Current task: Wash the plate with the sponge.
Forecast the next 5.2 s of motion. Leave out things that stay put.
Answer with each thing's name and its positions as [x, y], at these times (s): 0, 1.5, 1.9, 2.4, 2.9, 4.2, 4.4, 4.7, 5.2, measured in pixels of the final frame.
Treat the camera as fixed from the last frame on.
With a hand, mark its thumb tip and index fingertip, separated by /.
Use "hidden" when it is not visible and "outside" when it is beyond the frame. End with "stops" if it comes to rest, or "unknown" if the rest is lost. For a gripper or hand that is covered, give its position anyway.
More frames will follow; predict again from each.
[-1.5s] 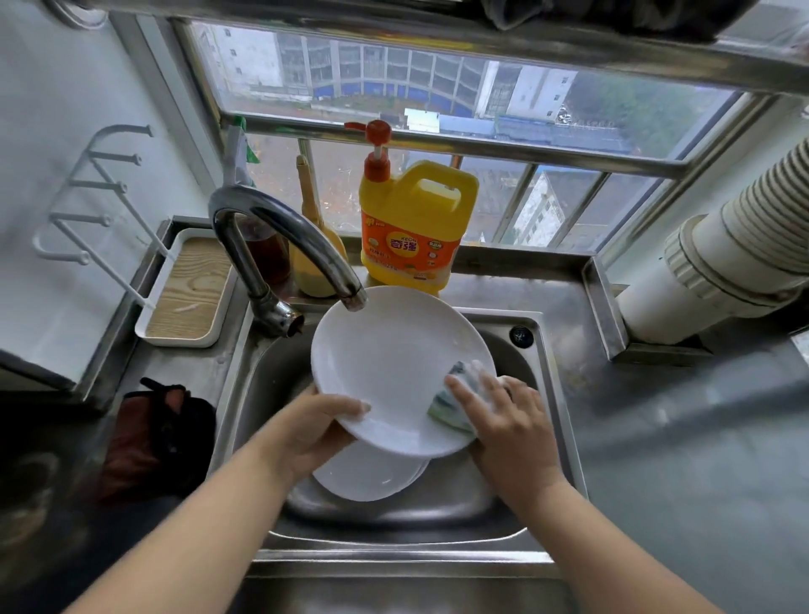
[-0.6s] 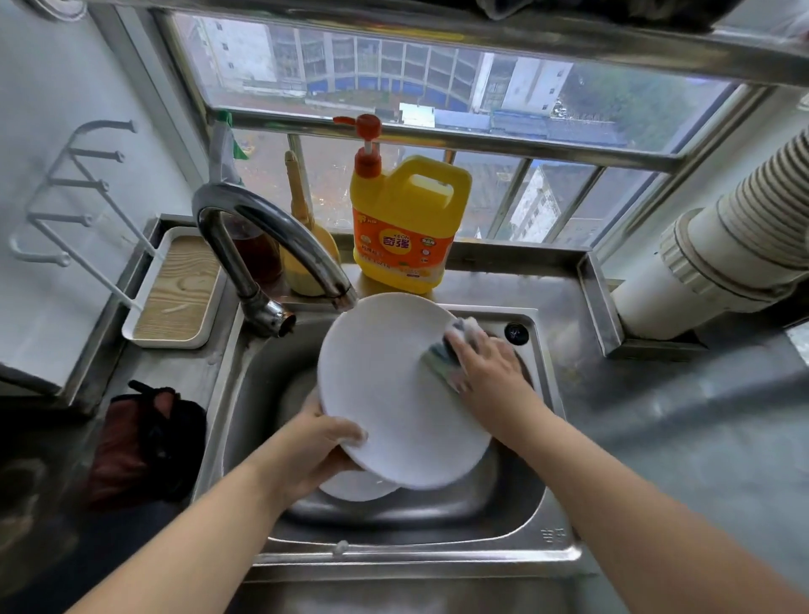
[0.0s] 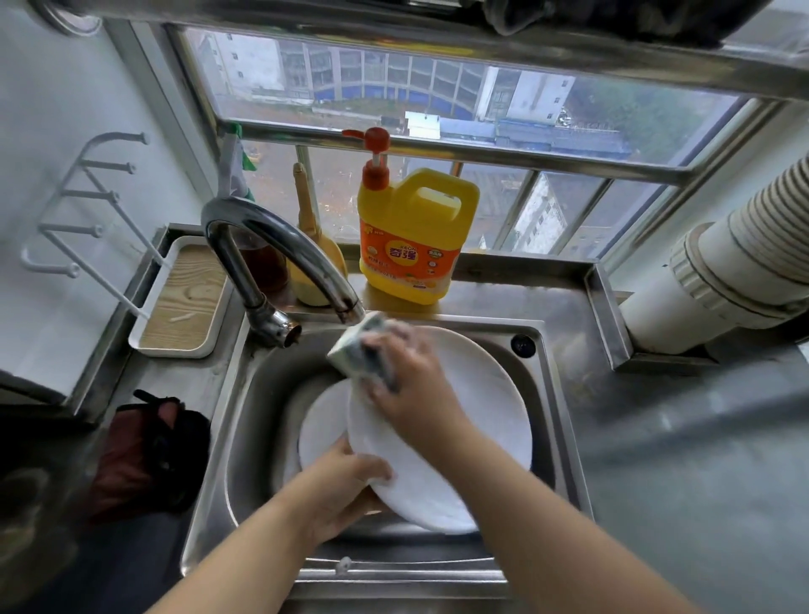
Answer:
white plate: [439, 428] [427, 414] [410, 405] [393, 380] [395, 410] [430, 431] [418, 425] [413, 425] [408, 400]
green sponge: [363, 349] [383, 359] [427, 340] [420, 446] [478, 476] [418, 358] [469, 335] [461, 335] [486, 400]
left hand: [391, 488]/[409, 440] [358, 389]/[397, 401] [341, 384]/[377, 388] [326, 376]/[365, 376] [323, 388]/[351, 394] [398, 386]/[415, 394] [399, 382]/[408, 397] [397, 382]/[404, 396] [359, 379]/[369, 384]
right hand: [365, 372]/[364, 332] [385, 379]/[377, 342] [426, 352]/[425, 324] [421, 478]/[413, 432] [458, 487]/[446, 385] [407, 393]/[424, 322] [458, 347]/[485, 301] [450, 333]/[474, 300] [476, 380]/[489, 367]

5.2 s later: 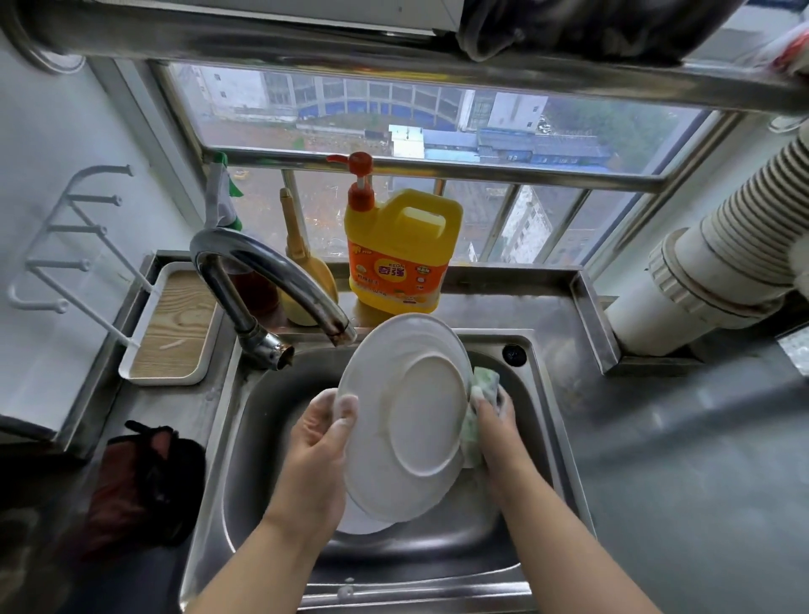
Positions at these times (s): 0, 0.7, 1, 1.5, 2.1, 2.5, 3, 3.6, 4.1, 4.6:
white plate: [403, 418] [409, 457] [405, 448] [403, 441] [407, 455] [409, 458] [402, 445] [407, 439] [394, 446] [375, 435]
green sponge: [480, 411] [412, 345] [383, 358] [457, 357] [444, 352] [400, 357] [482, 420] [454, 354] [447, 405] [422, 386]
left hand: [353, 399]/[364, 403] [381, 383]/[390, 392] [367, 390]/[383, 397] [354, 384]/[364, 410] [371, 362]/[384, 379] [378, 383]/[394, 397] [375, 427]/[374, 424] [350, 381]/[375, 393] [322, 396]/[352, 394] [308, 395]/[334, 398]
right hand: [469, 392]/[482, 378] [395, 363]/[408, 306] [364, 379]/[378, 318] [452, 338]/[460, 320] [430, 362]/[438, 306] [380, 373]/[395, 317] [471, 396]/[471, 380] [447, 345]/[466, 318] [441, 423]/[446, 372] [414, 401]/[420, 352]

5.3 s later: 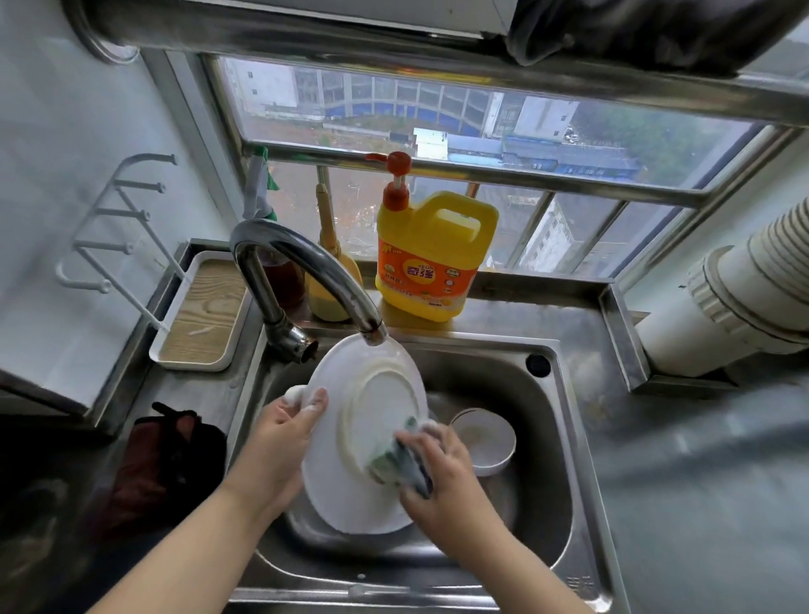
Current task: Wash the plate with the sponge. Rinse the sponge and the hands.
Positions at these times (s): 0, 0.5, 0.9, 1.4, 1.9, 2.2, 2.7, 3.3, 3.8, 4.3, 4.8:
white plate: [365, 432] [379, 442] [382, 461] stops
green sponge: [402, 461] [501, 460] [493, 465] [468, 467] [473, 477] [471, 484] [463, 460] [428, 457] [427, 478] [412, 454] [382, 421]
left hand: [327, 386]/[339, 397] [382, 490]/[386, 494] [379, 507]/[402, 479] [397, 502]/[392, 468] [397, 479]/[403, 468] [386, 483]/[391, 473] [386, 489]/[391, 481] [319, 344]/[313, 357] [321, 348]/[314, 355] [331, 434]/[324, 427] [373, 449]/[372, 432]
right hand: [399, 488]/[388, 437] [508, 450]/[492, 444] [495, 453]/[477, 449] [470, 448]/[450, 437] [452, 461]/[449, 451] [446, 439]/[445, 458] [445, 446]/[441, 461] [396, 434]/[401, 443] [395, 454]/[403, 457] [386, 438]/[402, 426] [369, 411]/[397, 395]

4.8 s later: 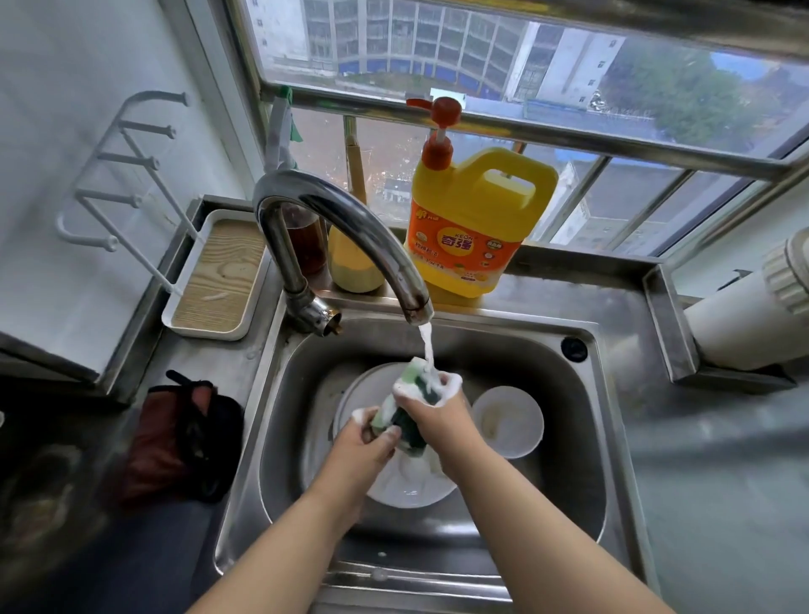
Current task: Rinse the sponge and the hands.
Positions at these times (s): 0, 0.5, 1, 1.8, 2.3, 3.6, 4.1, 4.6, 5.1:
green sponge: [408, 403] [387, 398] [414, 421] [353, 425] [363, 417] [515, 424] [458, 412] [400, 395] [446, 423]
left hand: [398, 432]/[397, 414] [385, 440]/[384, 416] [413, 476]/[418, 441] [346, 464]/[344, 440] [354, 450]/[356, 431] [447, 323]/[474, 332] [395, 429]/[397, 413] [360, 434]/[363, 425] [380, 446]/[385, 437]
right hand: [395, 391]/[424, 376] [373, 398]/[404, 349] [409, 419]/[427, 380] [413, 349]/[411, 365] [433, 325]/[430, 347] [506, 439]/[517, 427] [461, 419]/[464, 417] [404, 386]/[402, 399] [451, 420]/[447, 428]

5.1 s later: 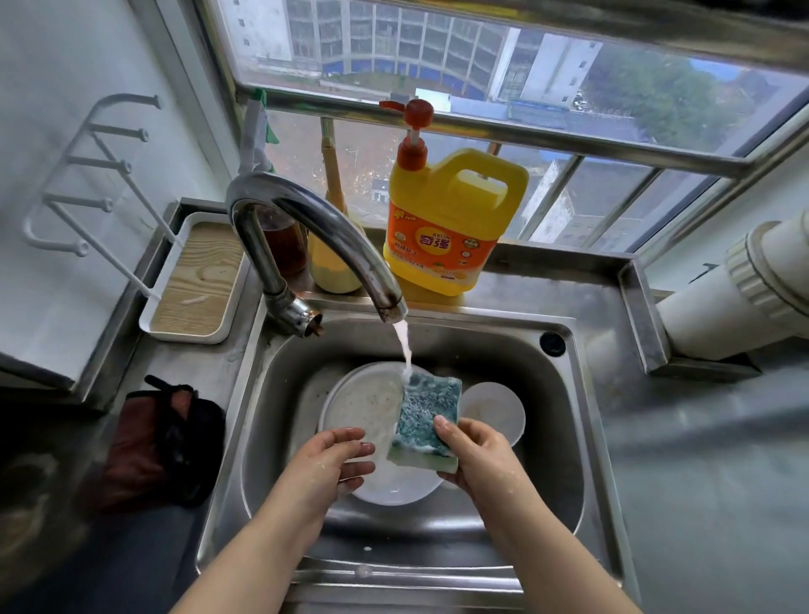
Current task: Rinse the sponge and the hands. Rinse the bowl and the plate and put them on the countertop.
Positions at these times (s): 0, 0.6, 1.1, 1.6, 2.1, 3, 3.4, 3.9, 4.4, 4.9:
green sponge: [426, 419] [406, 351] [405, 399] [451, 365] [383, 407] [431, 350] [407, 425] [516, 332] [503, 304] [503, 304]
left hand: [362, 445]/[367, 435] [362, 406]/[371, 401] [389, 412]/[391, 397] [431, 382]/[436, 357] [360, 402]/[372, 394] [400, 355]/[418, 349] [393, 416]/[397, 395] [369, 435]/[366, 428] [352, 437]/[354, 431] [357, 452]/[361, 446]
right hand: [431, 417]/[428, 424] [395, 369]/[413, 355] [442, 429]/[428, 395] [484, 426]/[485, 393] [463, 411]/[461, 395] [484, 421]/[478, 412] [434, 423]/[440, 387] [521, 350]/[517, 349] [496, 402]/[504, 411] [501, 448]/[508, 452]

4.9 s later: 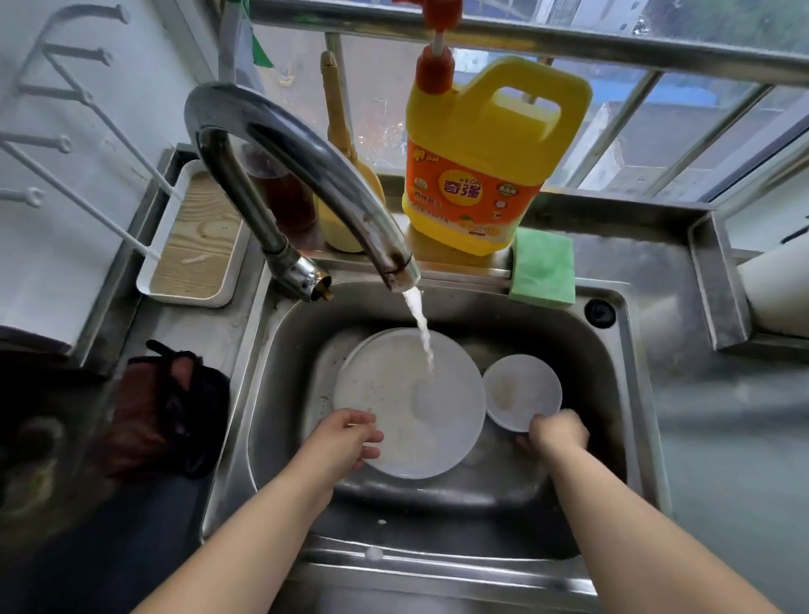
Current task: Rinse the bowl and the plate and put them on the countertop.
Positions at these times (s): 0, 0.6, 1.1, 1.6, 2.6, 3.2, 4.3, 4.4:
small white bowl: [522, 392] [454, 353] [410, 367] [446, 384] [422, 371] [409, 355] [442, 372] [426, 388]
left hand: [372, 425]/[376, 419] [395, 399]/[392, 384] [396, 380]/[376, 337] [413, 398]/[433, 363] [408, 357]/[413, 367] [380, 317]/[414, 335] [426, 384]/[433, 364] [397, 402]/[414, 358]
right hand: [531, 423]/[539, 428] [479, 375]/[483, 373] [430, 399]/[423, 408] [472, 384]/[457, 375] [479, 330]/[460, 372] [445, 311]/[436, 346] [415, 421]/[404, 392] [433, 449]/[431, 422]

